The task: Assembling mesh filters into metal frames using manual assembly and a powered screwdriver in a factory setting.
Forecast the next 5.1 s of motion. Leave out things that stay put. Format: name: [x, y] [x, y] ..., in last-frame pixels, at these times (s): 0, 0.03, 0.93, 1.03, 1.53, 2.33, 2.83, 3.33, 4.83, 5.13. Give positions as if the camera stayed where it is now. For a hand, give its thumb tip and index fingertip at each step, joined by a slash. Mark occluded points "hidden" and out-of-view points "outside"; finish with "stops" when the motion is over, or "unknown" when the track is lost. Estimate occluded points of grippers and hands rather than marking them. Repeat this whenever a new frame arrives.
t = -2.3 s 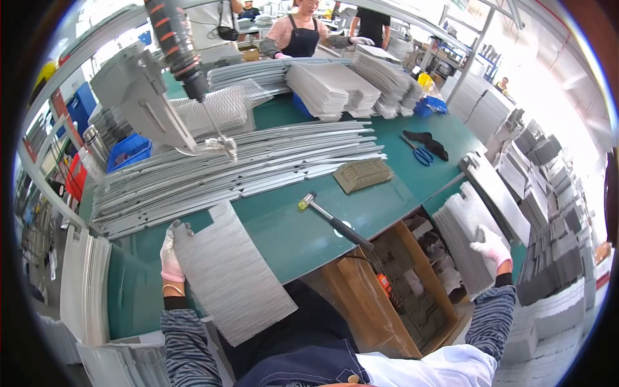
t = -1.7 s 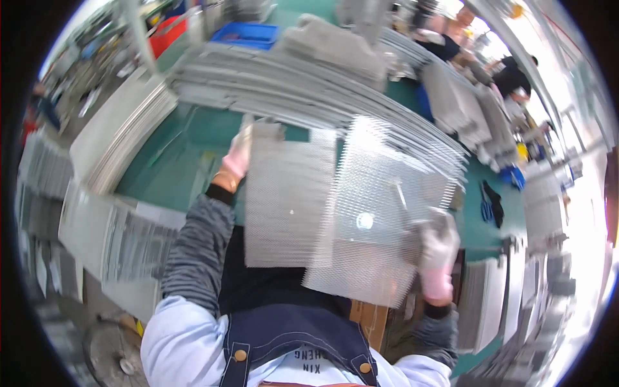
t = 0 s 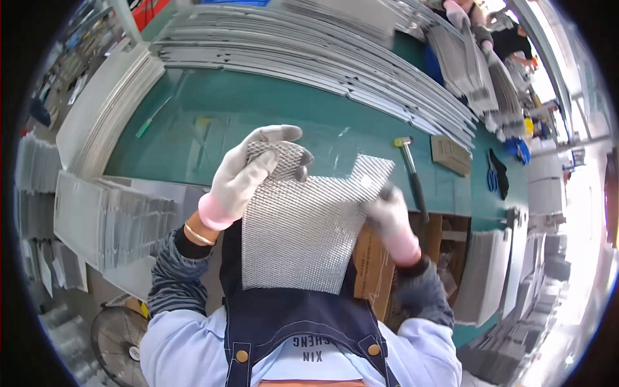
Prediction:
notched metal mesh sheet: [302, 224] [303, 223] [312, 211] [312, 211] [311, 213] [309, 213] [310, 218] [300, 216] [294, 212] [292, 214]
olive latch plate: hidden hidden [443, 155] [434, 151] [430, 148] [416, 154] [369, 153] [323, 125] [324, 152] [323, 150]
left hand: [275, 150]/[296, 130] [278, 147]/[299, 128] [321, 170]/[313, 164] [322, 170]/[314, 164] [320, 172]/[314, 165] [318, 172]/[312, 165] [314, 175]/[319, 148] [308, 174]/[335, 151] [305, 143]/[307, 137] [302, 141]/[305, 139]
right hand: [361, 205]/[354, 186] [362, 197]/[356, 180] [444, 170]/[444, 161] [443, 168]/[442, 160] [435, 159]/[432, 149] [420, 152]/[416, 144] [381, 148]/[378, 143] [329, 129]/[325, 123] [332, 163]/[320, 154] [326, 172]/[319, 165]

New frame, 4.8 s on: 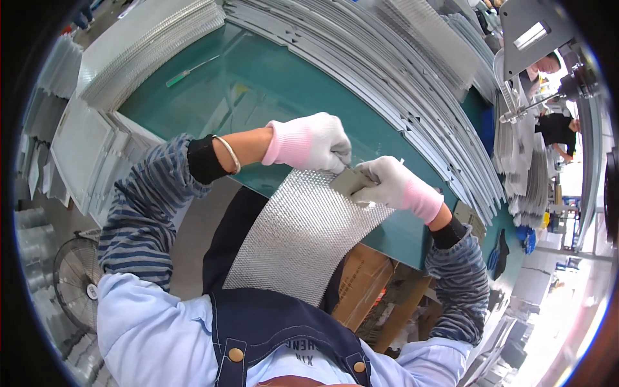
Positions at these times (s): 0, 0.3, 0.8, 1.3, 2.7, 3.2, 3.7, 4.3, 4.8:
notched metal mesh sheet: [298, 234] [295, 235] [315, 228] [316, 241] [319, 266] [301, 266] [309, 272] [329, 296] [332, 292]
olive latch plate: [352, 181] [351, 179] [347, 173] [342, 186] [382, 224] [382, 228] [377, 231] [367, 253] [361, 248]
aluminum frame strip: hidden hidden hidden [415, 111] [397, 134] [335, 154] [343, 174] [358, 224] [349, 205]
left hand: [337, 166]/[341, 159] [335, 165]/[339, 162] [308, 134]/[319, 124] [297, 149]/[301, 158] [329, 202]/[357, 159] [316, 195]/[343, 161] [312, 203]/[334, 173] [292, 219]/[301, 176] [292, 170]/[305, 147]
right hand: [356, 198]/[347, 181] [346, 204]/[341, 191] [347, 193]/[338, 160] [436, 141]/[440, 136] [475, 247]/[466, 231] [438, 235]/[420, 214] [429, 252]/[416, 228] [424, 264]/[426, 249] [435, 282]/[431, 243]

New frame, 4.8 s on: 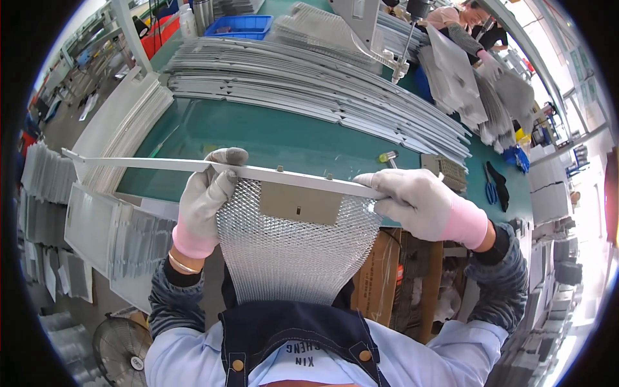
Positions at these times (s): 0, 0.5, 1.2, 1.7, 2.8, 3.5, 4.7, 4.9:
notched metal mesh sheet: [293, 244] [301, 247] [321, 225] [304, 226] [232, 55] [275, 269] [287, 217] [314, 174]
olive latch plate: [299, 203] [332, 193] [353, 171] [317, 169] outside hidden [240, 181] [242, 200]
aluminum frame strip: [276, 176] [288, 157] [317, 136] [310, 151] hidden [260, 222] [237, 167] [307, 192]
left hand: [231, 168]/[241, 157] [242, 204]/[232, 186] [272, 270]/[275, 256] [258, 233]/[265, 229] [195, 193]/[196, 180] [300, 238]/[283, 227] [288, 269]/[309, 256] [277, 192]/[283, 173]
right hand: [381, 210]/[359, 181] [337, 191]/[323, 159] [353, 161]/[347, 145] [361, 174]/[361, 176] [309, 175]/[301, 166] [329, 249]/[326, 244] [368, 228]/[363, 219] [386, 195]/[378, 163]

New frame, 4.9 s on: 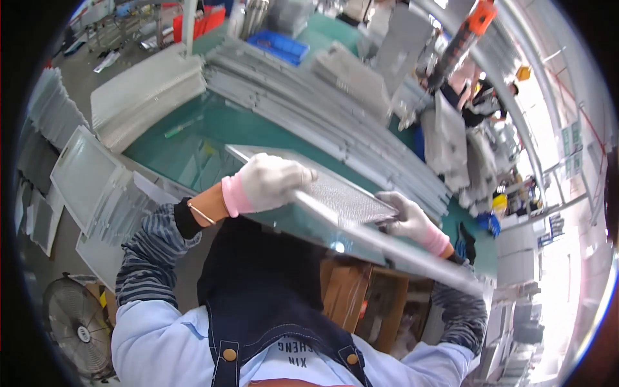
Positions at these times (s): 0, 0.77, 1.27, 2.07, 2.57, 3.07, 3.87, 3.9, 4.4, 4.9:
notched metal mesh sheet: [329, 192] [291, 233] [288, 228] [292, 242] [311, 227] [324, 164] [288, 126] stops
olive latch plate: [253, 200] [261, 289] [281, 285] [277, 285] [273, 281] [267, 222] [265, 97] stops
aluminum frame strip: [319, 205] [309, 167] [328, 187] [337, 201] [311, 227] [328, 154] [292, 115] [290, 114] [299, 118] [296, 117]
yellow-tipped mallet: [393, 225] [393, 225] [393, 225] [393, 225] [393, 225] [393, 225] [387, 225] [384, 228] [399, 192] [417, 160]
left hand: [299, 197]/[310, 182] [281, 183]/[326, 153] [315, 197]/[315, 186] [338, 216]/[333, 205] [249, 257]/[244, 255] [290, 122]/[286, 102] [341, 185]/[346, 157] [343, 184]/[345, 158] [351, 178]/[348, 164] [351, 178]/[346, 164]
right hand: [380, 223]/[376, 197] [351, 206]/[350, 207] [336, 211]/[364, 186] [358, 211]/[364, 209] [390, 213]/[383, 205] [380, 189]/[380, 195] [375, 199]/[379, 194] [376, 202]/[382, 201] [393, 182]/[387, 176] [385, 163]/[380, 154]

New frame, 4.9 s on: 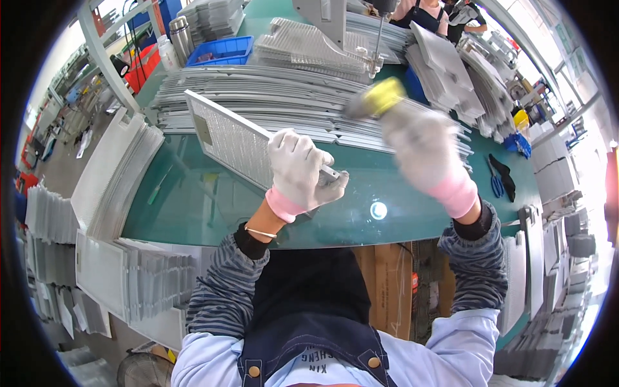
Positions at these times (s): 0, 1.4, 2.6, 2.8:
yellow-tipped mallet: [411, 131] [401, 199] stops
orange and black powered screwdriver with feeder: [385, 6] outside [320, 65] [311, 29]
left hand: [340, 175]/[326, 163] [341, 177]/[328, 165] [346, 178]/[347, 155] [348, 180]/[347, 159]

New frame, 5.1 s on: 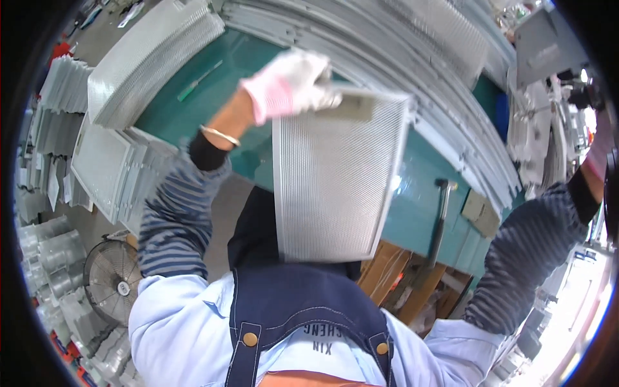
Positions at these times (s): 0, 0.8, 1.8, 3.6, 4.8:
notched metal mesh sheet: [334, 174] [361, 222] [361, 219] [344, 205] [323, 162]
olive latch plate: [346, 107] [369, 219] [373, 215] hidden [277, 133]
aluminum frame strip: [334, 174] [376, 203] [398, 205] [344, 205] [323, 162]
yellow-tipped mallet: [440, 219] [440, 219] [440, 219] [440, 219] [421, 180]
left hand: [331, 101]/[316, 86] [351, 212]/[363, 192] [363, 215]/[381, 196] [221, 133]/[224, 111] [268, 108]/[280, 90]

